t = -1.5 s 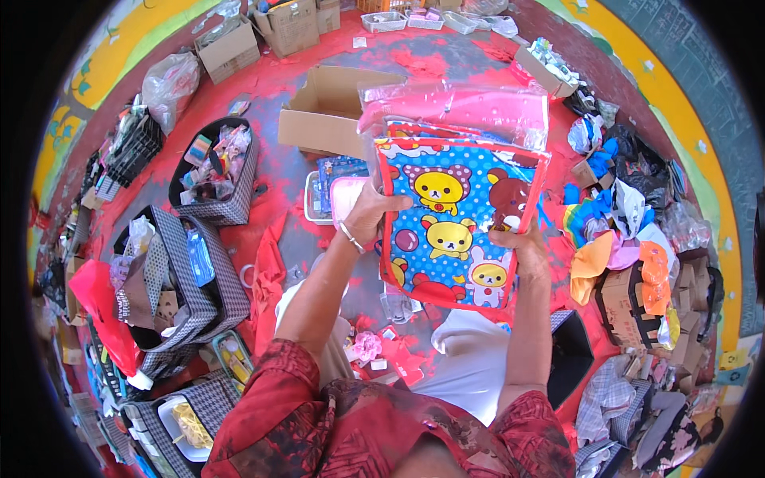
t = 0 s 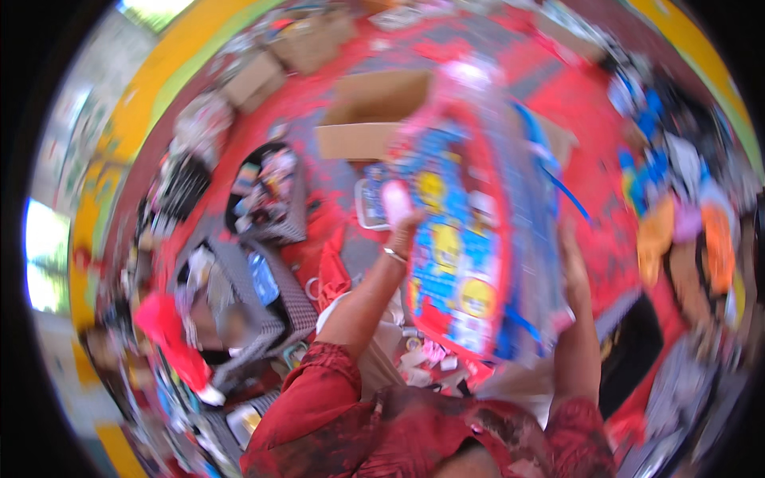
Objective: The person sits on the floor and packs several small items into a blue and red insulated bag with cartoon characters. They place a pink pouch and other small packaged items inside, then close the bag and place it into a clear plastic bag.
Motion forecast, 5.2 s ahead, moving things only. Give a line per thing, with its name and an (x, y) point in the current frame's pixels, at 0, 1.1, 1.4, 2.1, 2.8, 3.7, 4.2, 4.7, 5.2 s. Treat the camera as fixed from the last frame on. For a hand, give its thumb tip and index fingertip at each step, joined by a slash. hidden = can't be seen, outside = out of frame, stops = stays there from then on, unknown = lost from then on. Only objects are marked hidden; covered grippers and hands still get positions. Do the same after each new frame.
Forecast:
stack of colorful cartoon bags in plastic wrap: (478, 227) (385, 226) (401, 235) (396, 219) (445, 228) (447, 204) (490, 229) (494, 249) (485, 246)
white bag with pink hearts and blue trim: hidden hidden hidden (521, 233) (586, 219) (529, 206) (502, 221) (465, 222) (464, 222)
left hand: (423, 214)/(451, 204) (225, 326)/(236, 307) (240, 328)/(251, 308) (445, 205)/(456, 200) (428, 207)/(458, 199) (464, 209)/(464, 203) (458, 211)/(461, 202) (431, 205)/(442, 208) (424, 211)/(432, 209)
right hand: (564, 218)/(527, 212) (494, 246)/(472, 200) (512, 229)/(488, 204) (546, 208)/(529, 195) (618, 240)/(618, 213) (585, 214)/(582, 206) (552, 215)/(579, 191) (515, 225)/(540, 202) (514, 224)/(536, 208)

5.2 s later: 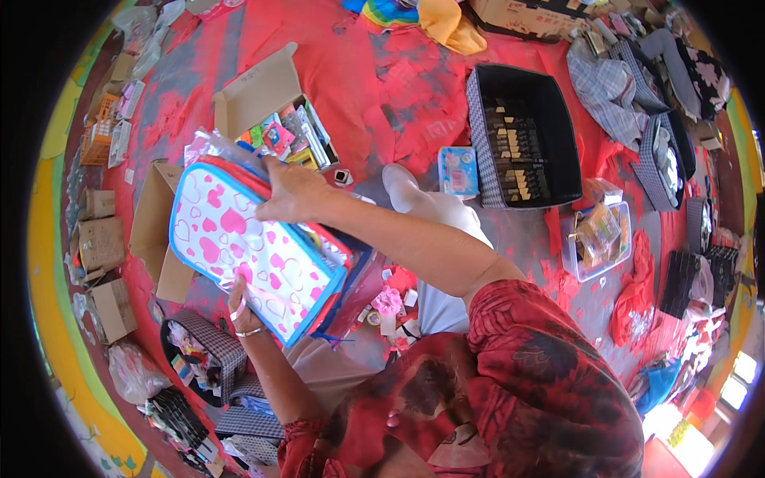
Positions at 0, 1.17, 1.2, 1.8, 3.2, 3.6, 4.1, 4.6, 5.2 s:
stack of colorful cartoon bags in plastic wrap: (287, 239) (263, 241) (263, 242) (250, 250) (272, 223) (267, 222) (265, 189) (250, 189) (249, 204)
white bag with pink hearts and blue trim: (253, 251) (238, 282) (237, 281) (235, 281) (256, 244) (261, 234) (287, 190) (271, 169) (265, 185)
left hand: (233, 277)/(241, 261) (229, 292)/(228, 281) (227, 291)/(227, 280) (231, 302)/(235, 287) (245, 292)/(254, 283) (255, 273)/(253, 261) (262, 242)/(250, 242) (252, 245)/(228, 229) (250, 262)/(223, 236)
right hand: (263, 217)/(275, 168) (235, 209)/(235, 215) (234, 219)/(236, 211) (255, 266)/(253, 205) (267, 229)/(258, 190) (285, 211)/(292, 192) (340, 139)/(328, 114) (318, 141)/(323, 105) (308, 158)/(311, 134)

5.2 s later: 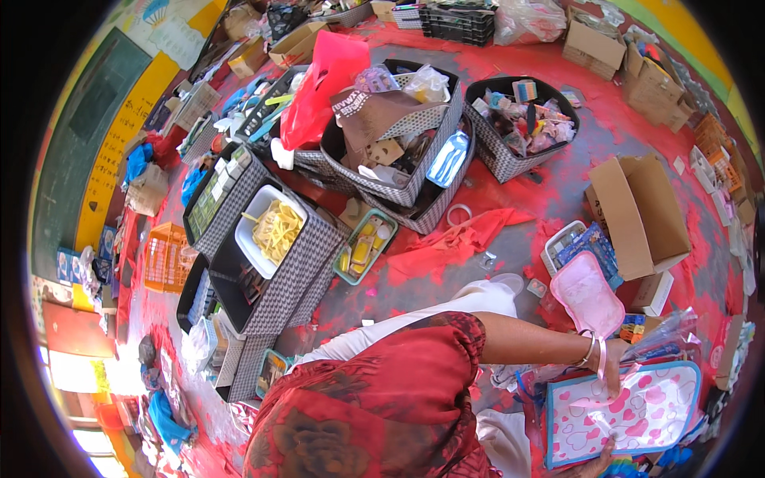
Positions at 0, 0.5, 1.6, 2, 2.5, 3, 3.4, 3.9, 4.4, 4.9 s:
stack of colorful cartoon bags in plastic wrap: (624, 388) (627, 393) (633, 201) (618, 194) (589, 169) (636, 251) (641, 314) (606, 376) (587, 391) (590, 389)
white bag with pink hearts and blue trim: (622, 413) (619, 420) (623, 147) (608, 136) (581, 111) (639, 222) (648, 318) (572, 369) (549, 376) hidden
pink cartoon pouch: (587, 295) (587, 295) (587, 295) (587, 295) (588, 298) (669, 380) hidden (641, 382) (627, 400) (606, 376)
left hand: (612, 401)/(633, 375) (610, 401)/(630, 376) (597, 165)/(611, 171) (583, 155)/(602, 161) (547, 135)/(572, 144) (611, 218)/(613, 218) (628, 305)/(629, 302) (605, 361)/(614, 352) (598, 365)/(601, 361) (625, 317)/(618, 332)
right hand: (604, 435)/(609, 430) (607, 441)/(614, 435) (619, 447)/(618, 441) (604, 368)/(598, 370) (590, 322)/(586, 325) (672, 397)/(673, 391) unknown

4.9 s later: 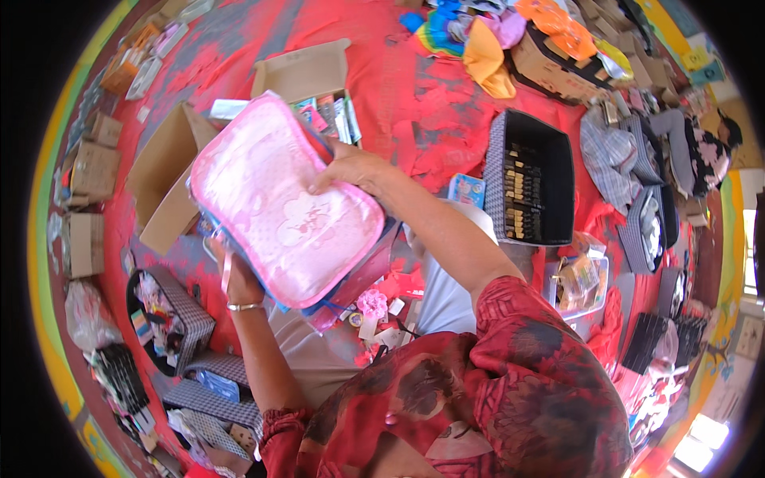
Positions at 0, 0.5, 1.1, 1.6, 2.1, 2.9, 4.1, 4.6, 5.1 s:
stack of colorful cartoon bags in plastic wrap: (305, 215) (289, 207) (265, 200) (202, 231) (195, 236) (178, 241) (177, 243) hidden hidden
pink cartoon pouch: (285, 201) (262, 218) (241, 218) (160, 260) (152, 267) (143, 275) (139, 279) hidden hidden
left hand: (215, 237)/(239, 216) (233, 248)/(248, 234) (221, 265)/(228, 240) (162, 296)/(164, 273) (158, 301)/(156, 280) (153, 313)/(149, 286) (154, 316)/(152, 295) unknown
right hand: (313, 195)/(309, 144) (289, 211)/(293, 150) (281, 186)/(283, 150) (359, 105)/(357, 106) (342, 119)/(337, 124) (362, 109)/(355, 113) (357, 113)/(351, 118) (330, 126)/(326, 132) (332, 126)/(327, 131)

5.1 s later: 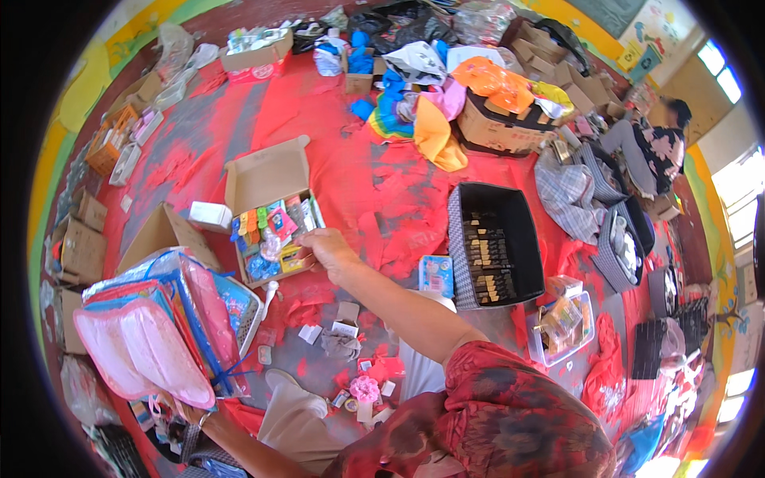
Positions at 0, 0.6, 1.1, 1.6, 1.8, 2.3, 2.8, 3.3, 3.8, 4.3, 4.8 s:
shallow lidded cardboard box of clips and stationery: (276, 234) (276, 234) (276, 234) (276, 234) (281, 235) (286, 232) (317, 230) (334, 234) (332, 232) (338, 214) (338, 214)
right hand: (298, 238)/(295, 242) (338, 196)/(331, 202) (352, 209)/(353, 215) (332, 249)/(334, 252) (331, 251)/(334, 254) (338, 243)/(339, 249) (376, 248)/(377, 250) (392, 258)/(393, 259) (387, 257)/(391, 262) (323, 236)/(327, 217) (331, 223)/(337, 215)

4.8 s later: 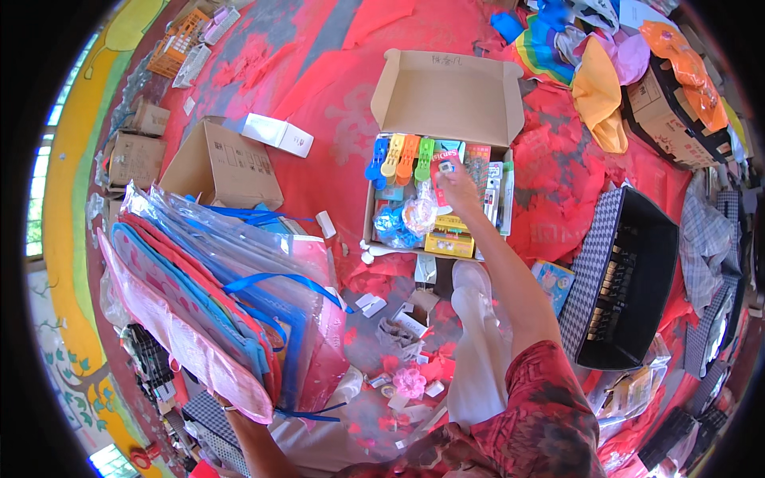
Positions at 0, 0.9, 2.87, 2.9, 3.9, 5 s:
stack of colorful cartoon bags in plastic wrap: hidden (287, 279) (397, 245) (407, 235) (445, 225) (446, 182)
pink cartoon pouch: hidden (227, 298) (379, 248) (392, 239) (444, 219) (450, 168)
right hand: (437, 175)/(448, 163) (400, 351)/(365, 327) (478, 250)/(467, 218) (497, 242)/(485, 209) (516, 202)/(505, 201) (526, 167)/(517, 165)

